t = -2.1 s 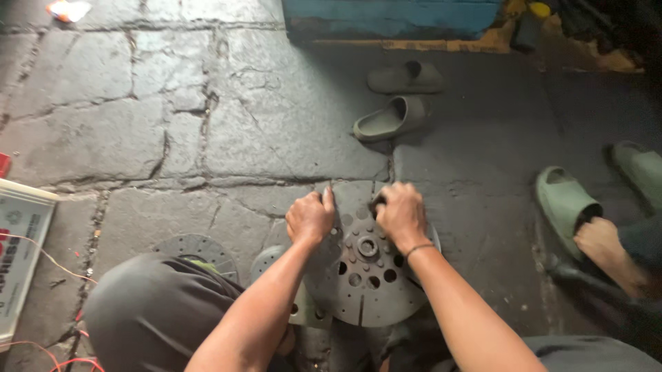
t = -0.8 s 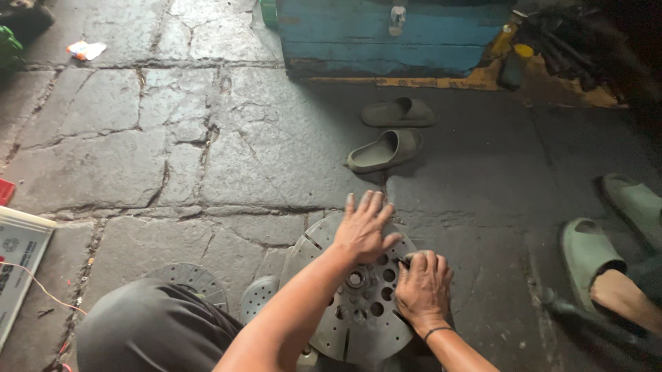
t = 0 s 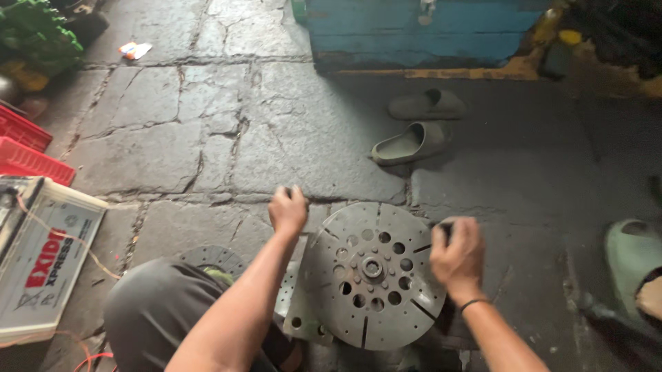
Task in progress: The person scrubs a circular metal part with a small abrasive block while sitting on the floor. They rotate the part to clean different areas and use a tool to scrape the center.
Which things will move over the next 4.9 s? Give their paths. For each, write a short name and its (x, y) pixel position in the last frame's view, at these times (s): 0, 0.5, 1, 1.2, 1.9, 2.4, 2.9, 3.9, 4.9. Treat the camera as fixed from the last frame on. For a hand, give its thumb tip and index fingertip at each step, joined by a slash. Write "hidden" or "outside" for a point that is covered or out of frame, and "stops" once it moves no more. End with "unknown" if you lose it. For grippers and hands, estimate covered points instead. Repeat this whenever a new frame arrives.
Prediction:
round perforated metal clutch plate: (372, 270) (372, 270) (366, 265) (368, 263) (391, 265) (384, 256) (386, 243) (361, 236) (322, 247)
small dark abrasive block: (445, 229) (471, 214) (444, 218) (438, 214) (573, 245) (469, 320) hidden hidden hidden
flat metal scraper blade: hidden hidden hidden hidden hidden (422, 291) (467, 271) (596, 215) (387, 245)
left hand: (296, 185)/(297, 196) (305, 190)/(287, 189) (330, 203)/(321, 212) (326, 203)/(319, 215) (321, 209)/(300, 219) (309, 209)/(288, 217) (314, 209)/(292, 218) (327, 195)/(311, 200) (321, 192)/(307, 194)
right hand: (438, 227)/(448, 225) (472, 209)/(472, 209) (440, 223)/(441, 219) (439, 217)/(440, 213) (568, 244)/(568, 245) (462, 315)/(472, 315) (424, 288)/(432, 282) (579, 235)/(599, 239) (386, 258)/(384, 236)

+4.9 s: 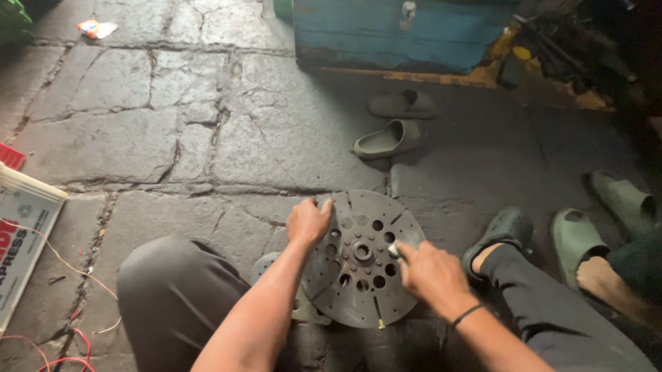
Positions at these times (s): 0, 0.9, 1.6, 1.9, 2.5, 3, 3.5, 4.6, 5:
small dark abrasive block: hidden hidden hidden hidden hidden hidden (380, 250) (368, 245) (367, 244)
flat metal scraper blade: (396, 251) (387, 276) (377, 265) (397, 226) (386, 228) (386, 232) (379, 248) (369, 244) (373, 248)
left hand: (332, 201)/(314, 203) (336, 201)/(312, 216) stops
right hand: (402, 263)/(397, 243) (385, 287)/(379, 260) (379, 277)/(376, 256) (397, 236)/(393, 215) (393, 225)/(396, 215) (377, 236)/(378, 229) (381, 253)/(375, 241) (377, 250)/(367, 238) (379, 250)/(370, 238)

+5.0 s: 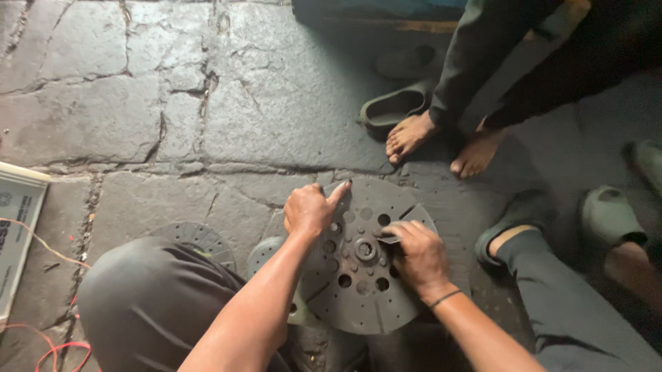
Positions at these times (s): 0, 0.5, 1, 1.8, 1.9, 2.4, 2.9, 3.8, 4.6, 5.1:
small dark abrasive block: (382, 236) (381, 234) (383, 240) (385, 241) (381, 235) (448, 205) (399, 259) (393, 265) hidden hidden
flat metal scraper blade: (387, 238) (380, 227) (382, 234) (383, 236) (380, 230) (463, 187) (395, 250) (388, 259) (421, 233) (399, 238)
right hand: (395, 242)/(386, 231) (395, 245)/(382, 232) (396, 245)/(382, 232) (392, 242)/(382, 232) (392, 241)/(382, 230) (430, 207)/(436, 203) (396, 255)/(398, 246) (390, 264)/(390, 252) (400, 240)/(409, 236) (387, 243)/(397, 241)

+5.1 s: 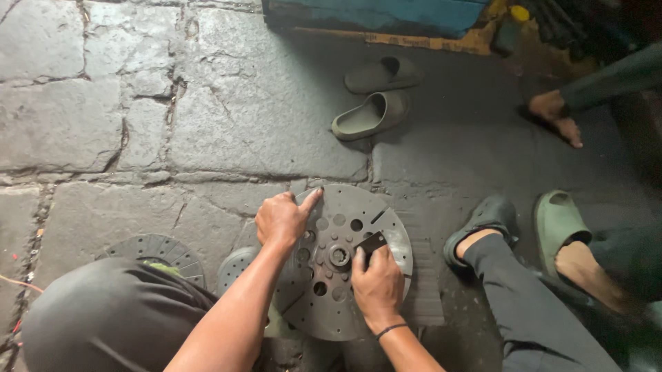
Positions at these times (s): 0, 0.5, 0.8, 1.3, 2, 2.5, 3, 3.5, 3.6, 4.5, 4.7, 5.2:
flat metal scraper blade: (370, 245) (374, 247) (374, 246) (413, 234) (380, 235) (384, 241) (364, 237) (371, 253) (368, 233) (364, 238) (366, 246) (376, 237)
right hand: (359, 250)/(369, 248) (362, 253)/(369, 256) (362, 251)/(369, 253) (392, 239)/(393, 230) (361, 240)/(363, 250) (368, 248)/(372, 240) (358, 249)/(360, 245) (362, 253)/(372, 257) (361, 247)/(368, 247) (356, 251)/(366, 248) (357, 253)/(369, 257) (359, 251)/(369, 249)

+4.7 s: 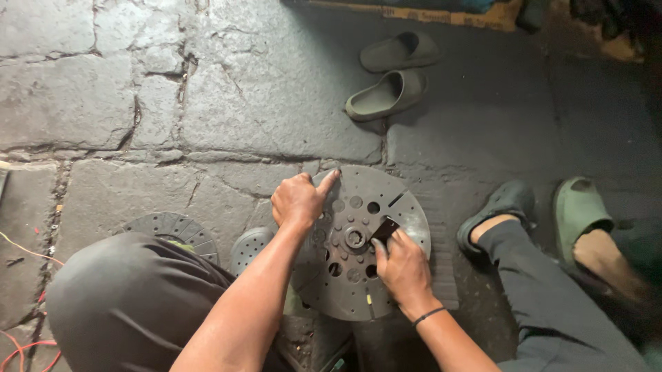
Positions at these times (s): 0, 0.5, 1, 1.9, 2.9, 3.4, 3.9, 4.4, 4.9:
flat metal scraper blade: (384, 230) (394, 222) (390, 218) (388, 216) (389, 222) (386, 224) (383, 215) (384, 218) (385, 230)

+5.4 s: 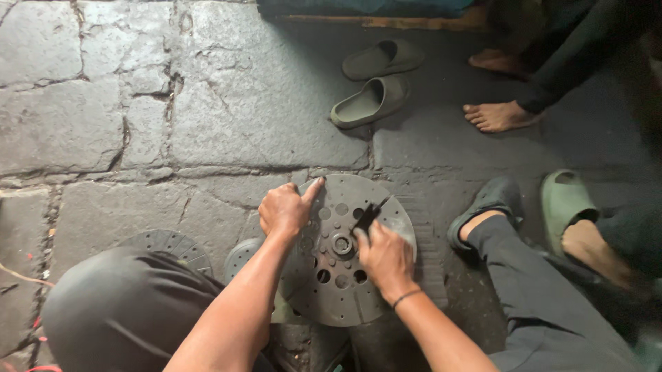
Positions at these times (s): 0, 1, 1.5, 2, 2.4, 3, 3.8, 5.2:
round perforated metal clutch plate: (341, 245) (340, 251) (338, 248) (338, 251) (344, 252) (350, 253) stops
small dark abrasive block: hidden hidden hidden (413, 267) (399, 244) (406, 248) (405, 249) hidden
flat metal scraper blade: (366, 219) (353, 219) (374, 220) (414, 236) (420, 221) (426, 220) (424, 216) (374, 219)
left hand: (322, 182)/(296, 198) (319, 187)/(294, 205) (317, 187)/(292, 204) (318, 189)/(291, 204) (336, 188)/(320, 188) (394, 234)/(387, 234) (275, 157)/(272, 173) (324, 200)/(299, 200)
right hand: (357, 234)/(370, 235) (355, 240)/(363, 236) (368, 241)/(374, 242) (409, 245)/(399, 248) (407, 235)/(399, 244) (407, 226)/(407, 236) (401, 229)/(402, 232) (379, 233)/(383, 229)

